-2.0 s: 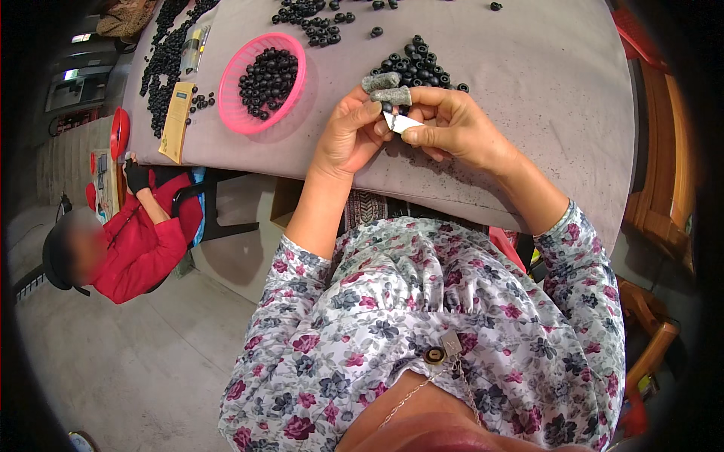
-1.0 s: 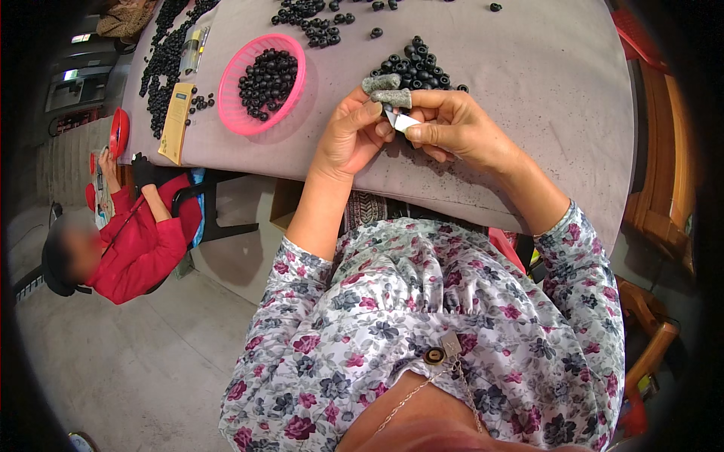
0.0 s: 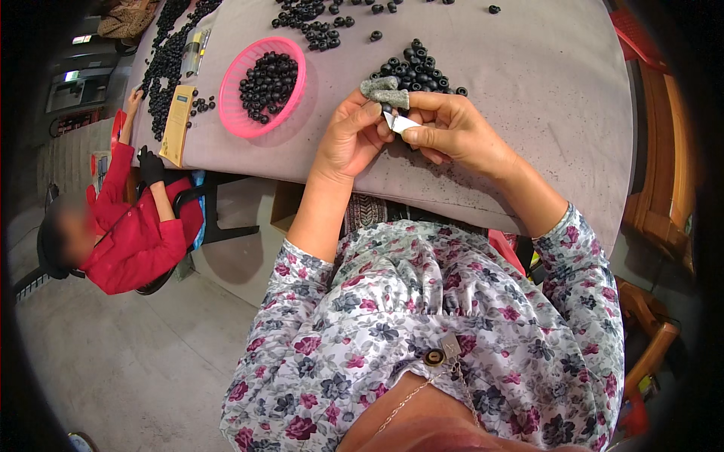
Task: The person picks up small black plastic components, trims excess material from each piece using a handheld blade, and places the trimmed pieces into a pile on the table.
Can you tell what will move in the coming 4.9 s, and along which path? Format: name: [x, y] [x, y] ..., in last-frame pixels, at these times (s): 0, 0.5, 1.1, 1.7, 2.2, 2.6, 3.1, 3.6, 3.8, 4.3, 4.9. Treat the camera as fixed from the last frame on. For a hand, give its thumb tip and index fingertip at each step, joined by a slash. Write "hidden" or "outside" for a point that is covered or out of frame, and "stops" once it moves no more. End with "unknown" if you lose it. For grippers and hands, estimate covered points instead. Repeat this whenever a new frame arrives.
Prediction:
white-handled trimming blade: [403, 125] [404, 122] [403, 121] [407, 127] [398, 127] [420, 102] [496, 28] [485, 28] [484, 27] [478, 28] [427, 104]
small black plastic bead: hidden hidden hidden hidden hidden hidden [398, 77] [398, 77] [400, 69] [398, 60] [388, 88]
left hand: [374, 104]/[386, 89] [374, 104]/[388, 87] [373, 103]/[386, 88] [376, 109]/[388, 92] [370, 109]/[384, 94] [373, 112]/[380, 91] [352, 64]/[339, 55] [406, 63]/[392, 62] [404, 61]/[393, 61] [401, 63]/[387, 60] [372, 81]/[383, 81]
right hand: [403, 131]/[390, 125] [405, 129]/[387, 115] [404, 129]/[384, 112] [408, 134]/[388, 119] [401, 135]/[380, 118] [420, 111]/[406, 105] [494, 39]/[487, 36] [482, 34]/[476, 34] [482, 33]/[476, 33] [475, 36]/[470, 35] [426, 116]/[411, 96]

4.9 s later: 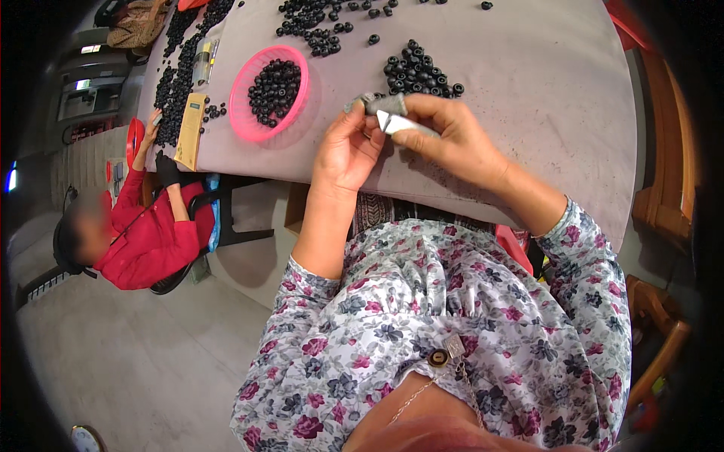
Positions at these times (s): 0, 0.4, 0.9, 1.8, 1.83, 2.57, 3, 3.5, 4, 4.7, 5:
white-handled trimming blade: [399, 124] [391, 162] [383, 160] [390, 154] [390, 154] [392, 153] [395, 150] [398, 132] [430, 102] [417, 103] [419, 101]
small black plastic bead: [369, 107] [348, 124] [368, 138] [373, 141] [373, 141] [376, 144] [376, 142] [350, 136] hidden hidden hidden
left hand: [351, 104]/[362, 102] [336, 124]/[343, 121] [349, 136]/[366, 131] [359, 136]/[369, 136] [360, 136]/[370, 136] [362, 138]/[373, 134] [362, 135]/[373, 132] [333, 133]/[340, 129] [378, 98]/[369, 94] [374, 124]/[371, 119] [378, 125]/[373, 119]
right hand: [397, 137]/[385, 117] [390, 173]/[387, 157] [383, 170]/[373, 147] [391, 165]/[379, 150] [392, 165]/[381, 151] [395, 161]/[382, 152] [396, 157]/[387, 152] [399, 142]/[386, 131] [428, 112]/[418, 100] [415, 114]/[406, 104] [417, 113]/[409, 103]

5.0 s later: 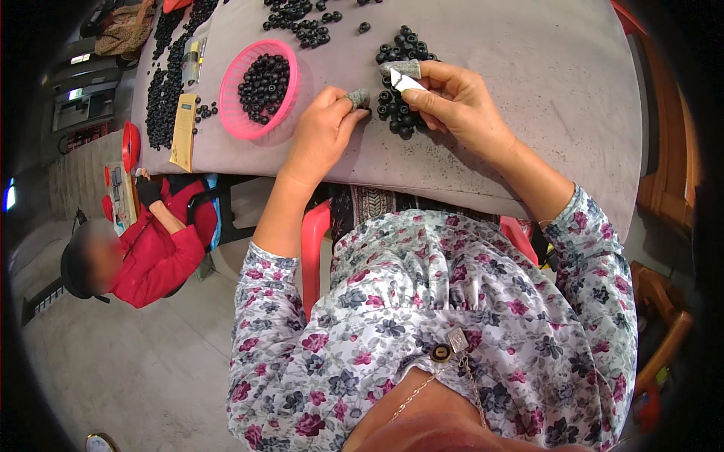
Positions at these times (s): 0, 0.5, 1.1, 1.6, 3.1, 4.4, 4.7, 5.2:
white-handled trimming blade: [406, 82] [393, 114] [388, 152] [385, 156] [382, 153] [392, 125] [400, 98] [400, 100]
small black plastic bead: [363, 111] [356, 115] [368, 138] [368, 143] [363, 146] hidden hidden hidden
left hand: [363, 112]/[358, 105] [348, 118]/[354, 120] [351, 135]/[370, 131] [352, 139]/[372, 134] [347, 144]/[362, 149] [238, 108]/[238, 115] [360, 126]/[352, 126] [383, 131]/[364, 132]
right hand: [404, 96]/[396, 85] [393, 128]/[382, 104] [390, 164]/[373, 131] [389, 166]/[371, 136] [390, 163]/[371, 153] [390, 139]/[382, 137] [398, 108]/[387, 98] [400, 111]/[390, 105]

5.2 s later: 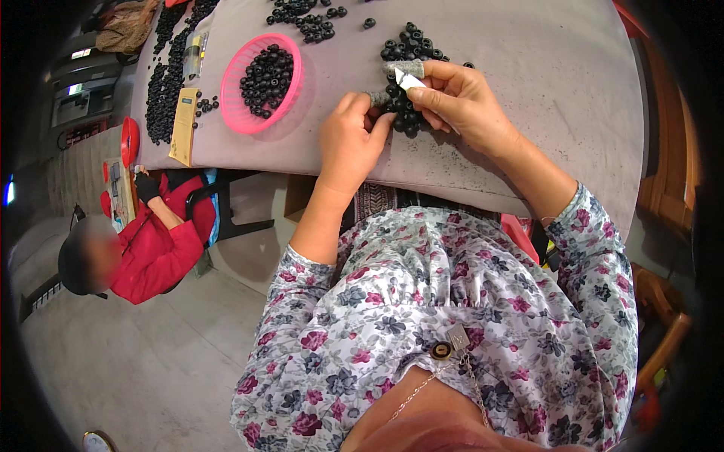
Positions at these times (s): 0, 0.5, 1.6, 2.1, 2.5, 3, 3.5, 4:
white-handled trimming blade: [411, 82] [412, 86] [592, 103] [649, 181] [653, 182] [666, 178] [660, 162] [510, 86]
small black plastic bead: [385, 110] [365, 105] [545, 100] [589, 154] [611, 165] [615, 142] [597, 121] [427, 82]
left hand: [391, 116]/[371, 117] [368, 112]/[363, 101] [547, 121]/[539, 115] [581, 163]/[574, 150] [604, 172]/[596, 164] [610, 150]/[600, 138] [586, 136]/[577, 131] [404, 104]/[395, 88]
right hand: [411, 93]/[400, 88] [411, 98]/[407, 96] [598, 118]/[584, 98] [652, 200]/[644, 167] [654, 200]/[649, 173] [666, 199]/[662, 167] [661, 186]/[654, 157] [516, 114]/[504, 78]

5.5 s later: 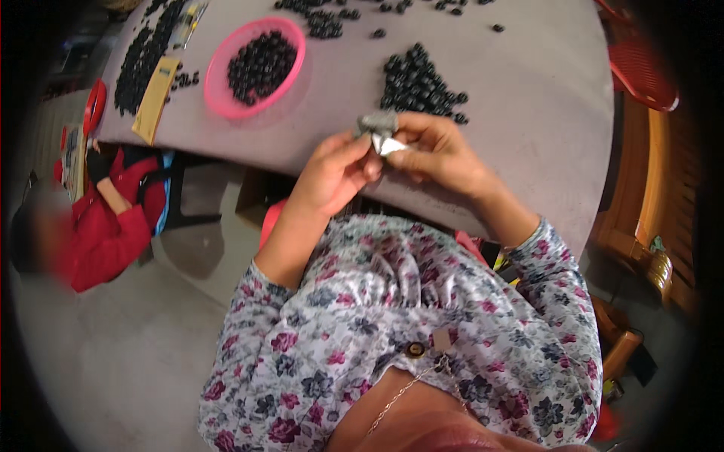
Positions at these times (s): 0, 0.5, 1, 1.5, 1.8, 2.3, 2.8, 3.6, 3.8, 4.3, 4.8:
white-handled trimming blade: [390, 146] [376, 156] [380, 152] [382, 148] [385, 147] [387, 153] [387, 154] [389, 150] [389, 149] [393, 146] [458, 129]
small black plastic bead: [374, 136] [360, 143] [364, 138] [365, 138] [370, 138] [371, 139] [372, 142] [373, 140] [373, 139] [375, 136] [434, 131]
left hand: [361, 136]/[377, 140] [344, 140]/[360, 148] [349, 134]/[368, 137] [350, 134]/[374, 138] [354, 133]/[378, 138] [355, 136]/[378, 138] [356, 137]/[377, 142] [359, 136]/[371, 145] [358, 135]/[372, 143] [361, 131]/[377, 136] [422, 114]/[444, 119]
right hand: [389, 155]/[371, 136] [377, 164]/[361, 146] [382, 160]/[365, 139] [386, 158]/[369, 140] [388, 154]/[374, 144] [390, 161]/[375, 145] [392, 162]/[374, 143] [392, 158]/[374, 141] [393, 158]/[374, 139] [397, 158]/[377, 137] [468, 139]/[446, 126]

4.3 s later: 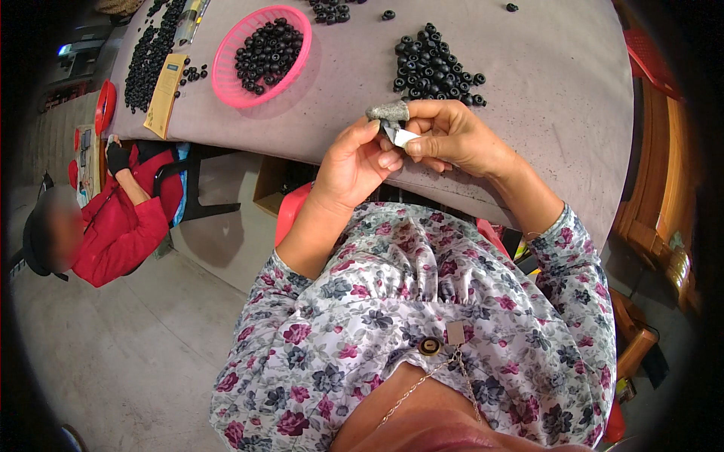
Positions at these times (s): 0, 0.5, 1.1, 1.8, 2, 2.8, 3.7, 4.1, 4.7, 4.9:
white-handled trimming blade: [403, 137] [477, 118] [637, 134] [562, 38] [485, 32] [508, 21] [551, 17] [514, 29] [516, 26] [524, 13]
small black plastic bead: [384, 125] [449, 120] [606, 121] hidden hidden hidden hidden hidden hidden hidden
small black plastic bead: [388, 15] [388, 15] [388, 15] [388, 15] [388, 15] outside [398, 62] [365, 75] [367, 65] [395, 4]
left hand: [366, 120]/[385, 126] [435, 100]/[461, 106] [601, 93]/[603, 107] outside [339, 32]/[322, 32] outside [395, 71]/[400, 55] [370, 87]/[353, 74] [371, 74]/[338, 77] [402, 20]/[371, 27]
right hand: [408, 150]/[386, 127] [488, 130]/[462, 114] [649, 158]/[618, 117] [563, 58]/[543, 41] [482, 42]/[473, 33] [509, 31]/[506, 39] [561, 36]/[535, 19] [519, 48]/[499, 32] [518, 41]/[494, 23] [530, 28]/[502, 6]

